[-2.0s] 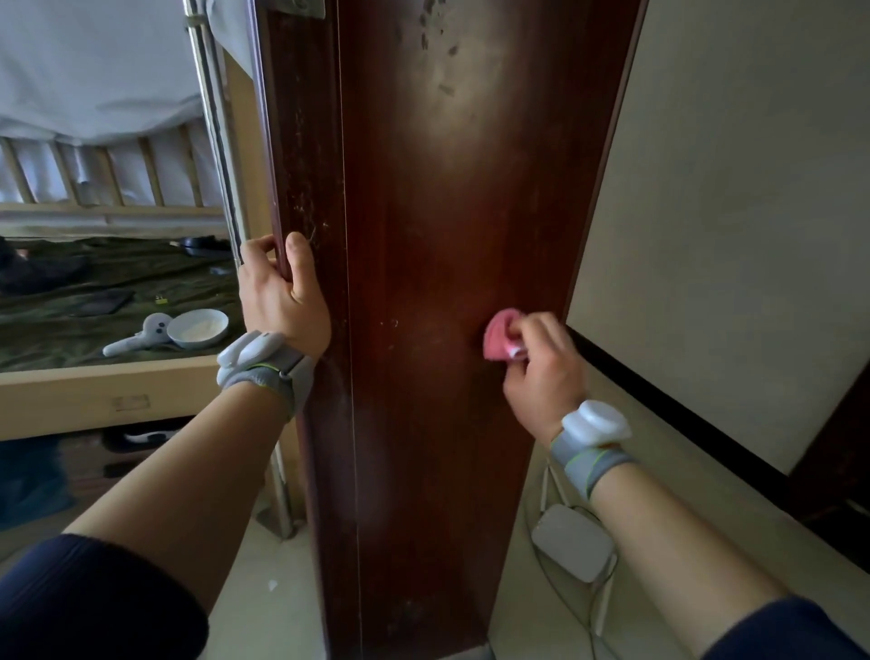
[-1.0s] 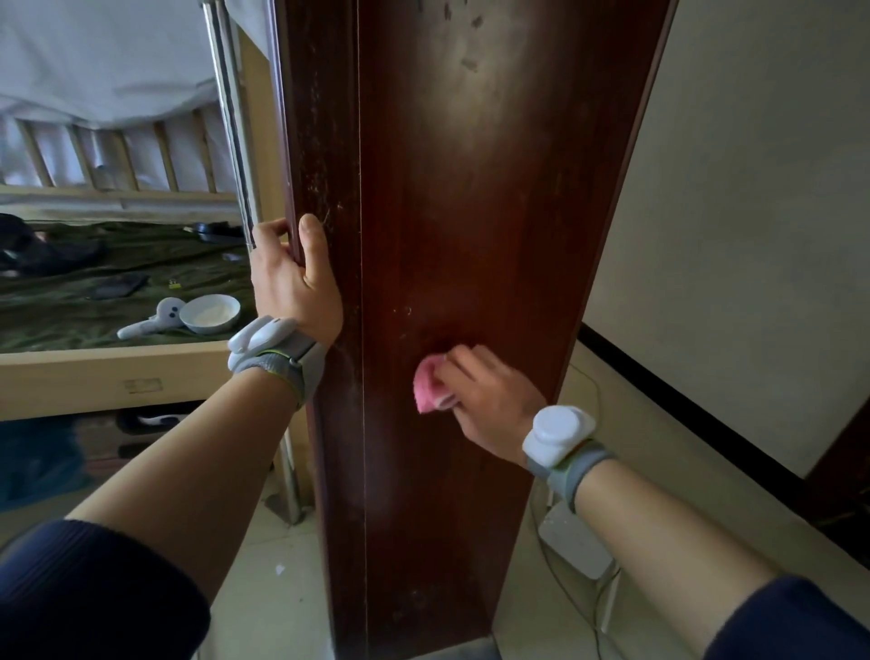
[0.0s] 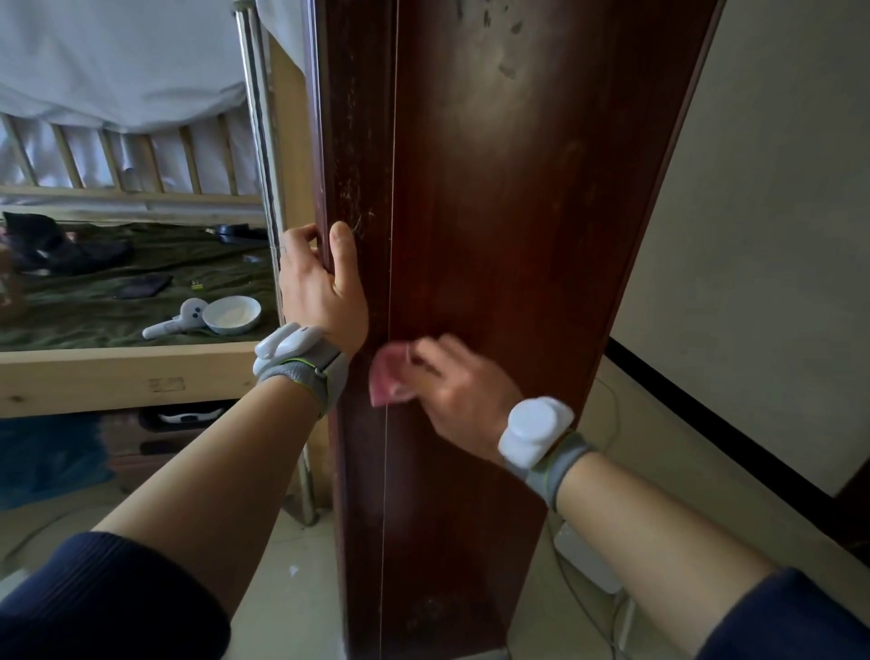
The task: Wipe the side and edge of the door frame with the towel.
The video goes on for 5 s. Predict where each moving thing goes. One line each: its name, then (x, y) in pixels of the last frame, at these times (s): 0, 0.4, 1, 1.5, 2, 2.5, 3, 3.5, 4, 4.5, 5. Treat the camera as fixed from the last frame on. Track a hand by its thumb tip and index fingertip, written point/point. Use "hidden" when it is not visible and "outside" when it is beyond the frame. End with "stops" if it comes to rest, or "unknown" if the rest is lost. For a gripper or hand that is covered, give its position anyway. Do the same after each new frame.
pink towel: (390, 373) (438, 189) (364, 337) (355, 454) outside outside outside outside outside outside outside
left hand: (332, 223)/(321, 234) (335, 233)/(328, 240) (337, 230)/(323, 233) (337, 230)/(321, 230) (266, 46)/(334, 135) outside outside outside outside outside outside
right hand: (423, 382)/(399, 363) (451, 205)/(443, 175) (388, 355)/(374, 339) (394, 457)/(374, 456) outside outside outside outside outside outside outside

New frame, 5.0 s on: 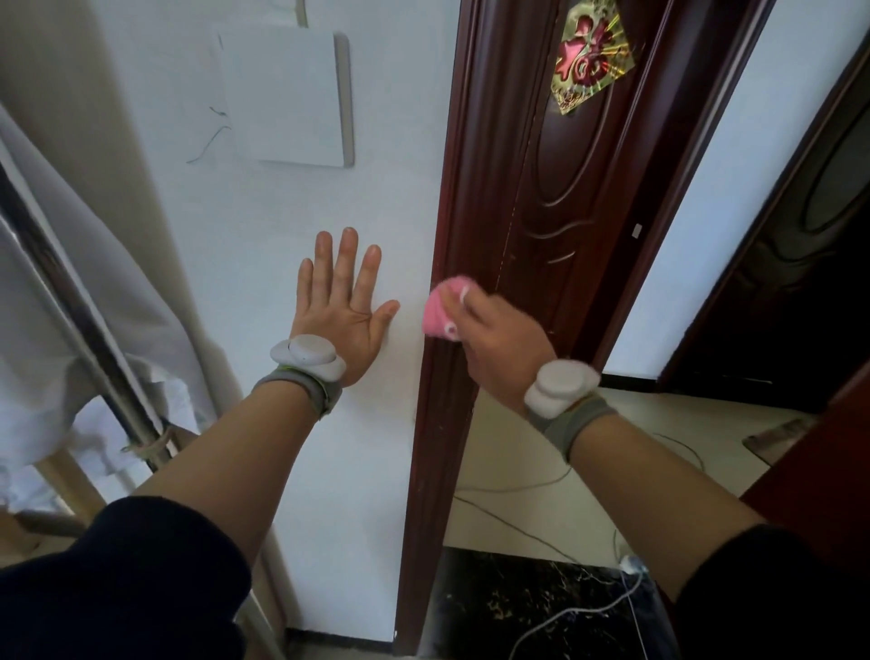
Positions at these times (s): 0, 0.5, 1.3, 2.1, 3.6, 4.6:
pink towel: (446, 309) (422, 317) (442, 403) (453, 351) (430, 491) (417, 531)
left hand: (390, 296)/(368, 238) (390, 298)/(367, 239) (389, 296)/(367, 240) (395, 413)/(369, 368) (395, 453)/(365, 411) (394, 451)/(367, 411)
right hand: (479, 338)/(452, 289) (449, 349)/(432, 301) (473, 424)/(446, 401) (475, 367)/(459, 357) (452, 496)/(442, 498) (448, 537)/(423, 530)

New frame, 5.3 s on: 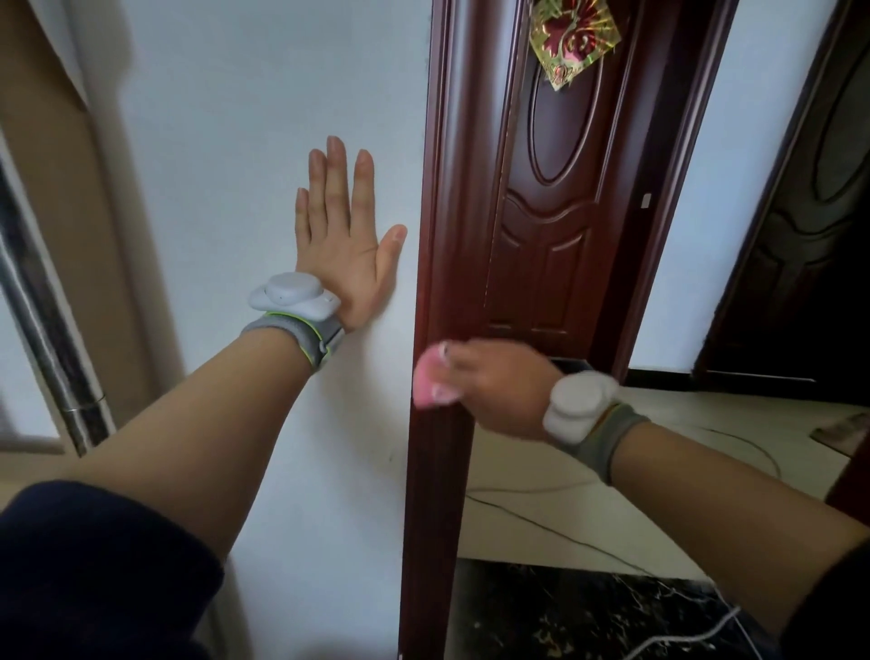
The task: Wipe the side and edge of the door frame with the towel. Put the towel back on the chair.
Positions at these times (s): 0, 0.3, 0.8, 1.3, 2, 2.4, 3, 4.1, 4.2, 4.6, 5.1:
pink towel: (434, 376) (425, 409) (432, 370) (441, 358) (443, 372) outside outside hidden hidden hidden hidden
left hand: (394, 222)/(354, 153) (393, 223)/(354, 154) (393, 221)/(354, 156) (394, 227)/(355, 158) (394, 243)/(358, 177) (384, 17)/outside outside unknown
right hand: (471, 393)/(435, 370) (461, 427)/(423, 390) (455, 393)/(434, 356) (479, 379)/(447, 356) (492, 386)/(451, 367) outside outside unknown

